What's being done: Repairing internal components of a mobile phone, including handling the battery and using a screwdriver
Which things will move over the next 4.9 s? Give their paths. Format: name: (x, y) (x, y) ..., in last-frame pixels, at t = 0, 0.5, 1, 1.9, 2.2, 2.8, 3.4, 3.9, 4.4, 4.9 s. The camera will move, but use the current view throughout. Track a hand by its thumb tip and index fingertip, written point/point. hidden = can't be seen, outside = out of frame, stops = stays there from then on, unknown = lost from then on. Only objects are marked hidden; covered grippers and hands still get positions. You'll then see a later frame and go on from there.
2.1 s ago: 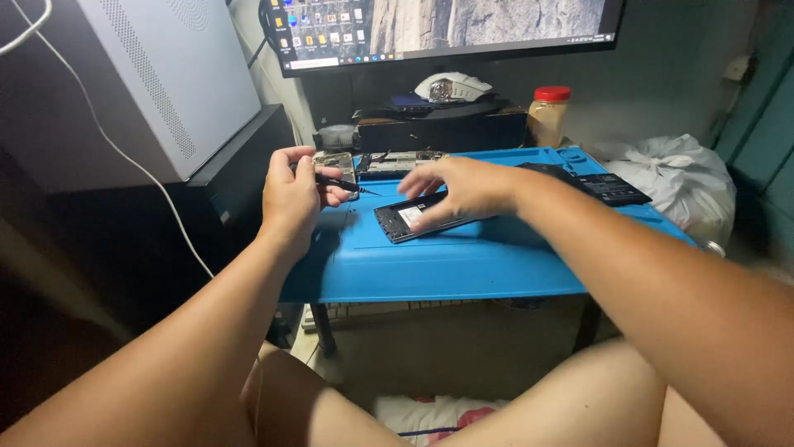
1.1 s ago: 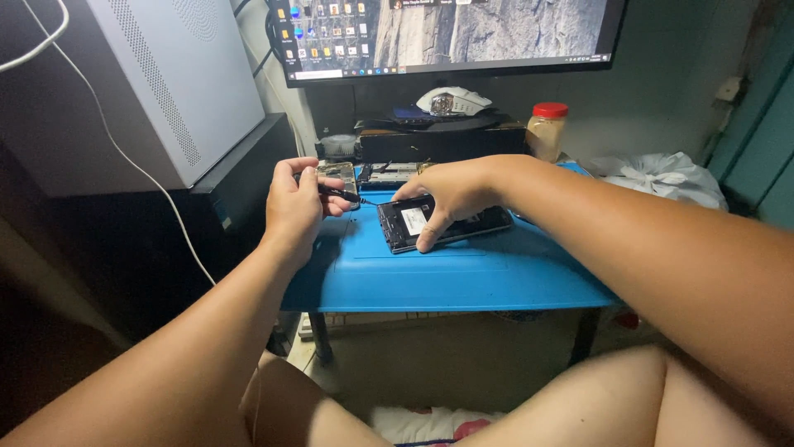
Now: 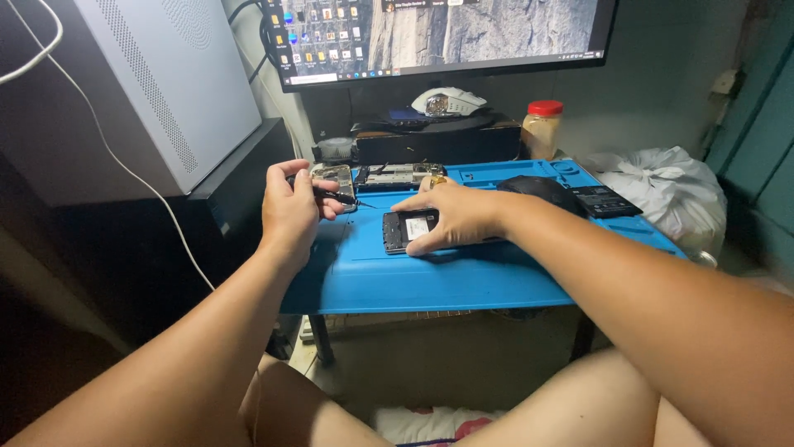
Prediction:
black smartphone with back cover removed: (439, 230) (437, 232) (438, 233) (439, 234) (439, 234) (440, 233) (439, 233) (437, 232) (453, 228) (436, 200)
black precision screwdriver: (328, 194) (329, 191) (361, 204) (372, 201) (374, 200) (374, 201) (361, 193) (332, 198) stops
left hand: (303, 171)/(305, 162) (305, 155)/(307, 146) (354, 164)/(356, 156) (382, 169)/(397, 168) (387, 166)/(402, 164) (387, 185)/(403, 169) (364, 163)/(386, 152) (328, 186)/(311, 177) stops
right hand: (406, 257)/(401, 209) (399, 256)/(401, 215) (396, 256)/(401, 216) (402, 254)/(401, 216) (401, 254)/(402, 218) (404, 254)/(401, 217) (402, 252)/(400, 216) (394, 253)/(400, 214) (390, 247)/(406, 219) (444, 155)/(445, 146)

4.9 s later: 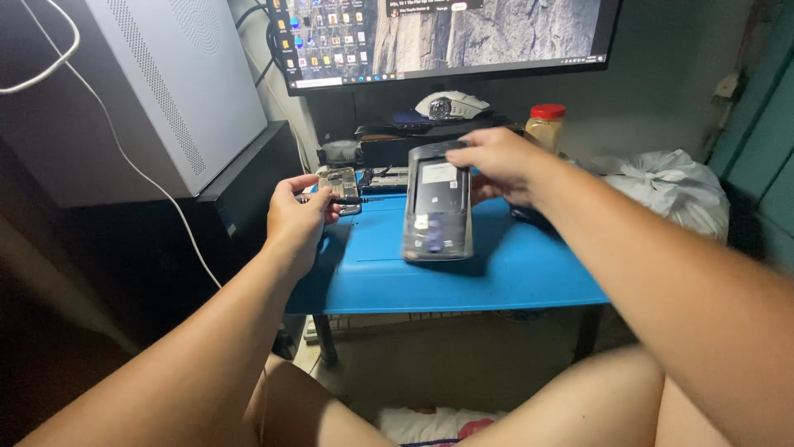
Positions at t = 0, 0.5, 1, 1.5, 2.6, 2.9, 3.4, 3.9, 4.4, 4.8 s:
black smartphone with back cover removed: (439, 202) (445, 213) (446, 229) (437, 235) stops
black precision screwdriver: (339, 200) (340, 201) (340, 201) (322, 204) (338, 200) (354, 203) (356, 205) stops
left hand: (328, 188)/(314, 178) (331, 189)/(317, 179) (330, 189)/(316, 179) (299, 201)/(278, 182) (317, 182)/(312, 177) (337, 184)/(334, 176) (343, 186)/(339, 175) (347, 188)/(344, 176) (348, 192)/(344, 177) (350, 195)/(346, 176)
right hand: (447, 158)/(449, 149) (477, 200)/(486, 168) (451, 222)/(486, 200) (447, 215)/(461, 205) (410, 221)/(406, 208) (408, 226)/(408, 215) (409, 224)/(410, 223) stops

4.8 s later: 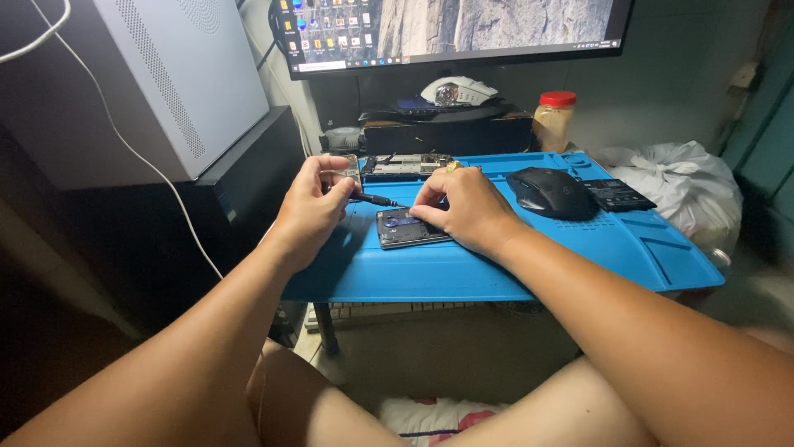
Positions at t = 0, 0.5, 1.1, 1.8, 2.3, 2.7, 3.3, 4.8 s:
black precision screwdriver: (362, 196) (363, 196) (370, 173) (394, 170) (410, 172) stops
left hand: (352, 181)/(348, 162) (356, 181)/(350, 163) (369, 159)/(364, 139) (395, 151)/(404, 121) (417, 153)/(432, 135) (427, 141)/(430, 143) (424, 135)/(426, 135) (425, 146)/(439, 137)
right hand: (416, 212)/(420, 211) (416, 210)/(420, 211) (407, 212)/(416, 196) (401, 219)/(425, 207) (409, 219)/(427, 210) stops

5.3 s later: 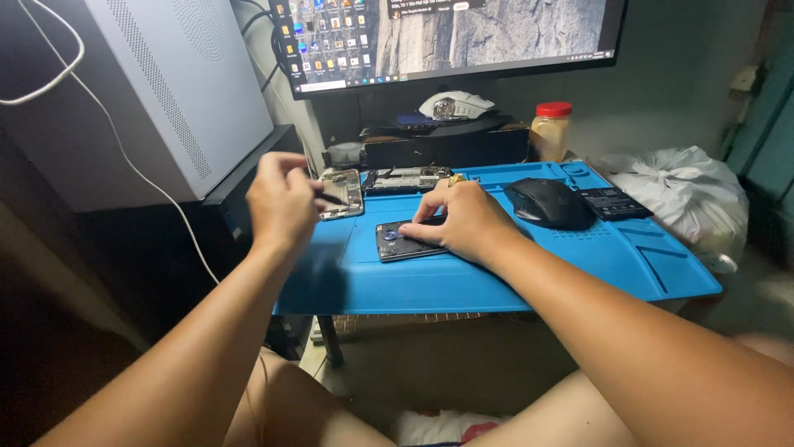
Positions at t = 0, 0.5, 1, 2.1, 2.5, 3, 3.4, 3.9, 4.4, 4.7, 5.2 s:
black precision screwdriver: (320, 195) (317, 211) (357, 199) (372, 208) (372, 208) (371, 209) (368, 205) (361, 201) (363, 210) (373, 207) (395, 198)
left hand: (294, 176)/(304, 163) (292, 188)/(299, 178) (331, 182)/(335, 171) (348, 189)/(352, 181) (350, 189)/(353, 181) (351, 189)/(355, 180) (345, 187)/(347, 180) (331, 189)/(334, 180) (338, 190)/(342, 177) (349, 169)/(359, 158) (386, 150)/(397, 138)
right hand: (406, 230)/(418, 226) (412, 219)/(417, 223) (418, 220)/(415, 210) (422, 220)/(421, 220) (422, 221)/(422, 221) (421, 222)/(421, 221) (416, 222)/(415, 216) (445, 206)/(425, 212) stops

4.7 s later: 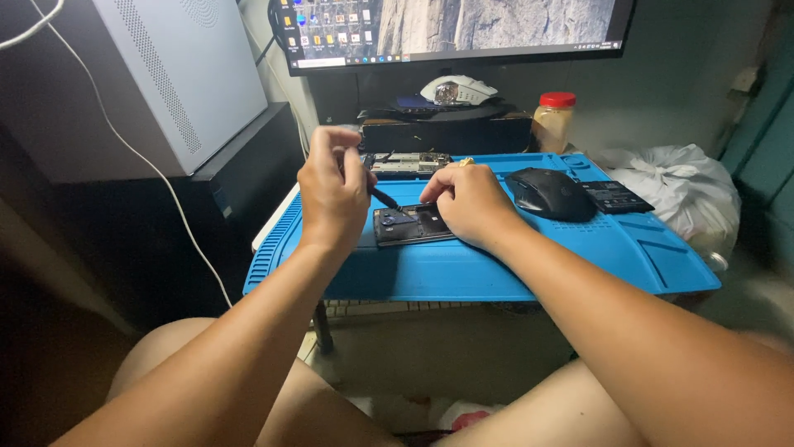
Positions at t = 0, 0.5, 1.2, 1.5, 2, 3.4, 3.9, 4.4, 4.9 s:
black precision screwdriver: (372, 190) (395, 181) (379, 164) (372, 167) (374, 165) (394, 165) (398, 169) (404, 179) (414, 179)
left hand: (349, 149)/(359, 137) (388, 130)/(400, 117) (356, 116)/(360, 106) (346, 125)/(350, 117) (344, 123)/(348, 113) (382, 102)/(385, 98) (392, 107)/(398, 100) (412, 121)/(415, 112) (424, 122)/(440, 119)
right hand: (449, 192)/(425, 202) (451, 193)/(429, 205) (424, 205)/(415, 197) (419, 202)/(413, 197) (417, 199)/(417, 199) (416, 202)/(420, 203) (460, 170)/(439, 169) (457, 174)/(438, 172) (460, 185)/(437, 177)

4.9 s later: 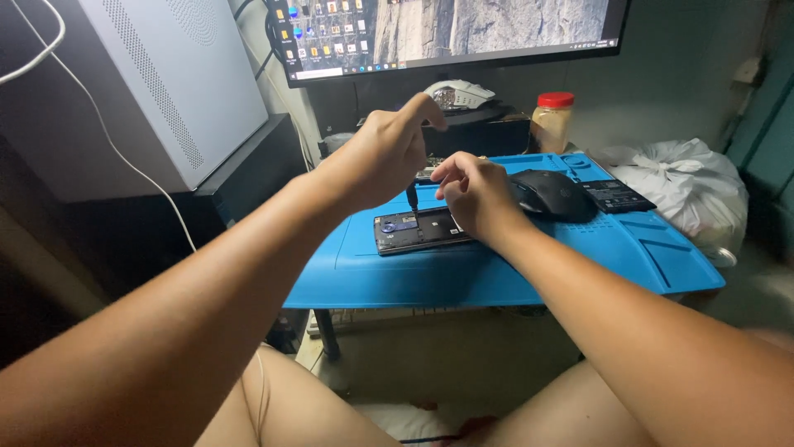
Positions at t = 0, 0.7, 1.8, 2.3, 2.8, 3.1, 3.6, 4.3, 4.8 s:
black precision screwdriver: (411, 186) (411, 186) (408, 188) (407, 187) (411, 189) (412, 185) (346, 159) (344, 181) (346, 177)
left hand: (419, 130)/(434, 126) (418, 152)/(434, 146) (409, 156)/(425, 149) (406, 154)/(423, 148) (411, 159)/(430, 149) (411, 164)/(432, 135) (353, 147)/(323, 114) (345, 162)/(320, 136) (348, 161)/(326, 133)
right hand: (458, 190)/(435, 183) (452, 192)/(430, 193) (452, 193)/(432, 197) (450, 195)/(432, 198) (451, 192)/(432, 197) (451, 192)/(431, 198) (448, 194)/(430, 199) (410, 212)/(411, 206) (396, 233)/(405, 210)

